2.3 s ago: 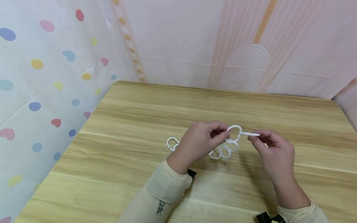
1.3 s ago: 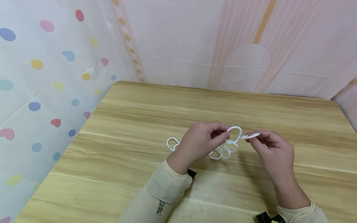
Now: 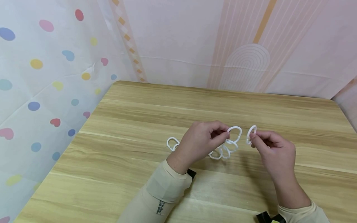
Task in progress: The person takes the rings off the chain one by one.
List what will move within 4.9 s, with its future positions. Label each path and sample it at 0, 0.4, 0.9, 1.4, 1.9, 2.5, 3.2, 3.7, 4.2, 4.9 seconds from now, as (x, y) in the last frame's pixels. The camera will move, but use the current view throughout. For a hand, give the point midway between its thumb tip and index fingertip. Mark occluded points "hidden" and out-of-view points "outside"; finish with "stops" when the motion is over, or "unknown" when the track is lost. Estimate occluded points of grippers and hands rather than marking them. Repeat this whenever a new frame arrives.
white plastic ring: (252, 134) (253, 133) (262, 132) (271, 131) (272, 131) (275, 130) (277, 130) (277, 132) (277, 132) hidden
right hand: (243, 134) (246, 135) (253, 134) (262, 134) (265, 134) (268, 133) stops

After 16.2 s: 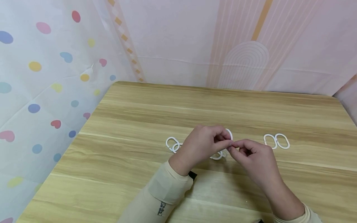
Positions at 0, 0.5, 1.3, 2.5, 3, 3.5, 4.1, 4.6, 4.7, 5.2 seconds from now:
white plastic ring: (229, 136) (230, 136) (233, 134) (234, 137) (235, 139) (236, 139) (237, 139) (238, 138) (240, 137) (251, 132)
white plastic ring: hidden (226, 145) (229, 142) (228, 136) stops
left hand: (222, 143) (219, 140) (217, 142) (217, 138) (215, 137) stops
right hand: (221, 147) (225, 146) (228, 143) (230, 143) (231, 143) (232, 143) (234, 143) (236, 142) (238, 141) (248, 135)

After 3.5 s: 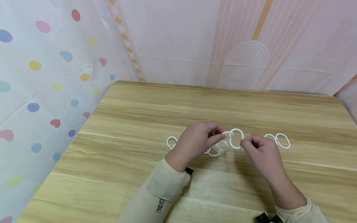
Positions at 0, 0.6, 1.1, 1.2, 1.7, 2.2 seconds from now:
white plastic ring: (237, 138) (237, 138) (239, 138) (241, 136) (252, 132) hidden
right hand: (233, 143) (235, 143) (237, 141) (239, 140) (248, 134) unknown

